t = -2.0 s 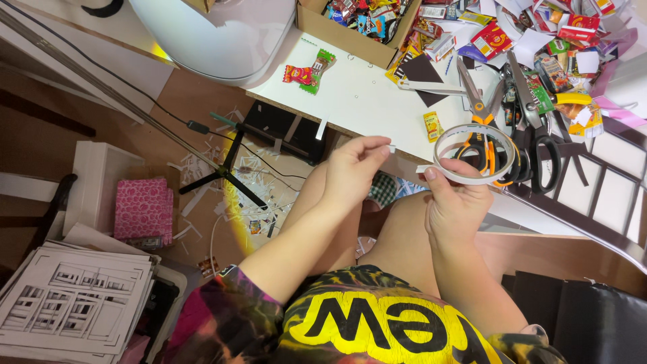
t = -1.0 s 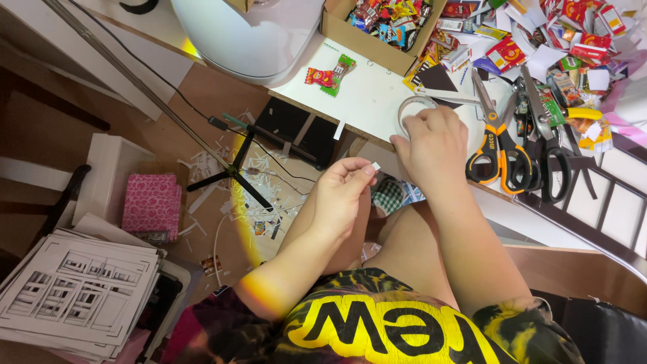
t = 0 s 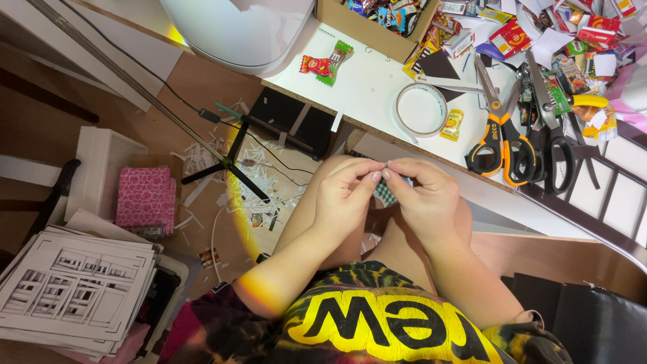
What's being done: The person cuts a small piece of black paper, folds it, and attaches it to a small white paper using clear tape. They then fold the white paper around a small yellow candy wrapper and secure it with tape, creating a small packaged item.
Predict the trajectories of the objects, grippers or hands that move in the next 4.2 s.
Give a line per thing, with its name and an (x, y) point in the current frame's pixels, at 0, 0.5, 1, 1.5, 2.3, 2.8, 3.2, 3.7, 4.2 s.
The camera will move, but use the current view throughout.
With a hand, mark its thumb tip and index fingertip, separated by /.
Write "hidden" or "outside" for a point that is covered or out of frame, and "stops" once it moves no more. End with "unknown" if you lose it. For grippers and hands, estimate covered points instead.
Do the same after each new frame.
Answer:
roll of white tape: (421, 109) (421, 109) (421, 109) (421, 109) (421, 109) (421, 109) (421, 109) (418, 103) (418, 148)
tiny taped black paper piece: (385, 167) (387, 170) (390, 174) (388, 168) (393, 181) (393, 182) (375, 169) (375, 167) (373, 160)
left hand: (381, 172)/(384, 164) (382, 176)/(386, 168) (387, 179)/(390, 173) (382, 175)/(385, 166) (390, 179)/(391, 171) (387, 177)/(392, 173) (368, 164)/(371, 162) (370, 169)/(375, 155) (370, 162)/(370, 151)
right hand: (385, 171)/(389, 167) (385, 174)/(390, 170) (395, 173)/(394, 173) (390, 172)/(391, 169) (394, 183)/(398, 188) (402, 184)/(406, 186) (415, 168)/(414, 175) (401, 124)/(410, 119) (395, 164)/(407, 156)

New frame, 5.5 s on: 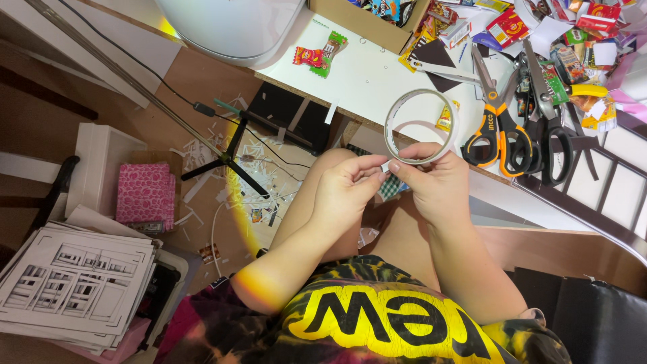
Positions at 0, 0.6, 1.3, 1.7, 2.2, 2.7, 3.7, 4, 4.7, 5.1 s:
roll of white tape: (421, 126) (423, 127) (431, 134) (439, 141) (432, 151) (442, 142) (369, 87) stops
tiny taped black paper piece: (386, 167) (388, 168) (392, 165) (397, 166) (388, 166) (374, 170) (368, 159) (371, 165) (378, 162) (381, 176)
left hand: (384, 175)/(384, 156) (386, 176)/(386, 159) (387, 171)/(386, 155) (393, 172)/(394, 159) (380, 160)/(386, 159) (358, 146)/(369, 156) (369, 159)/(372, 155) (368, 164)/(371, 172) (371, 164)/(377, 169) (376, 178)/(380, 177)
right hand: (390, 165)/(404, 153) (391, 166)/(404, 154) (392, 165)/(402, 153) (395, 171)/(407, 162) (387, 172)/(397, 166) (413, 167)/(415, 159) (370, 154)/(368, 157) (379, 154)/(374, 168) (384, 168)/(382, 165) (388, 177)/(386, 177)

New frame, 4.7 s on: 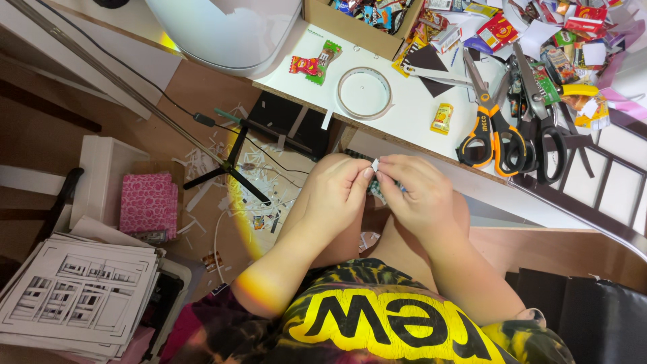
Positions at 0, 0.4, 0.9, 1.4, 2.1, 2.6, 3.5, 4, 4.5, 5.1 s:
tiny taped black paper piece: (375, 165) (378, 179) (379, 183) (386, 183) (390, 178) (397, 185) (490, 162) (429, 208) (415, 209) hidden
small yellow candy wrapper: (442, 118) (442, 118) (442, 118) (442, 118) (442, 118) (442, 118) (448, 127) (409, 208) stops
left hand: (368, 168)/(374, 172) (373, 181)/(378, 180) (374, 186)/(377, 183) (379, 185)/(386, 186) (384, 179)/(391, 184) (393, 183)/(398, 193) (447, 136)/(444, 118) (400, 197)/(417, 207) (399, 193)/(416, 204) (403, 192)/(416, 201)
right hand: (381, 171)/(379, 168) (385, 180)/(383, 180) (387, 186)/(384, 185) (394, 182)/(393, 188) (409, 172)/(409, 179) (403, 183)/(403, 179) (489, 169)/(493, 172) (436, 205)/(442, 208) (419, 207)/(426, 211) (408, 209)/(425, 197)

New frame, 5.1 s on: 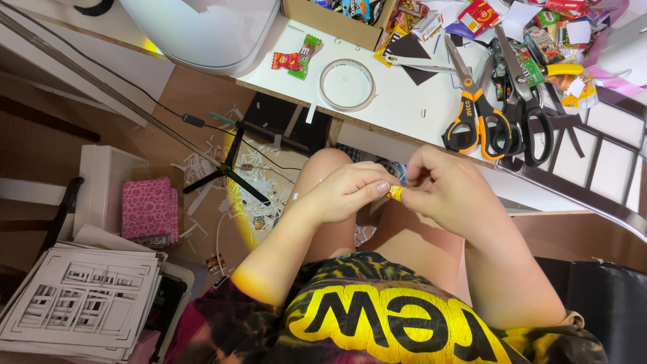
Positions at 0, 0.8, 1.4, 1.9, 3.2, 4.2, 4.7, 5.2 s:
small yellow candy wrapper: (395, 192) (376, 192) (376, 178) (374, 173) (363, 148) (357, 151) (363, 154) (365, 160)
long white tweezers: (422, 63) (422, 63) (422, 63) (422, 63) (417, 75) (451, 112) (447, 202) (442, 191)
left hand: (388, 180)/(403, 189) (370, 174)/(386, 191) (360, 176)/(385, 168) (358, 162)/(384, 166) (347, 139)/(371, 147) (339, 140)/(367, 148) (348, 145)/(374, 154) (350, 150)/(376, 157)
right hand: (396, 198)/(412, 185) (400, 207)/(389, 204) (389, 194)/(384, 187) (396, 193)/(382, 183) (429, 75)/(424, 71) (412, 117)/(424, 106) (393, 194)/(405, 178) (389, 183)/(395, 168)

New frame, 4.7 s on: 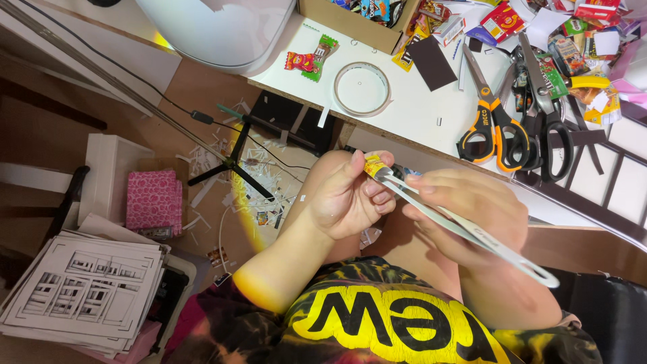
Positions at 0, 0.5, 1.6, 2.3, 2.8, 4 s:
small yellow candy wrapper: (376, 167) (378, 173) (385, 184) (380, 177) (378, 179) (384, 179)
long white tweezers: (467, 229) (464, 218) (496, 230) (515, 212) (465, 246) (499, 251)
left hand: (360, 154)/(387, 165) (362, 160)/(389, 168) (375, 174)/(395, 184) (363, 164)/(389, 169) (364, 165)/(391, 172) (370, 166)/(394, 175)
right hand: (406, 211)/(420, 196) (404, 200)/(411, 186) (422, 219)/(430, 198) (458, 206)/(462, 194) (404, 211)/(412, 208) (419, 226)/(431, 216)

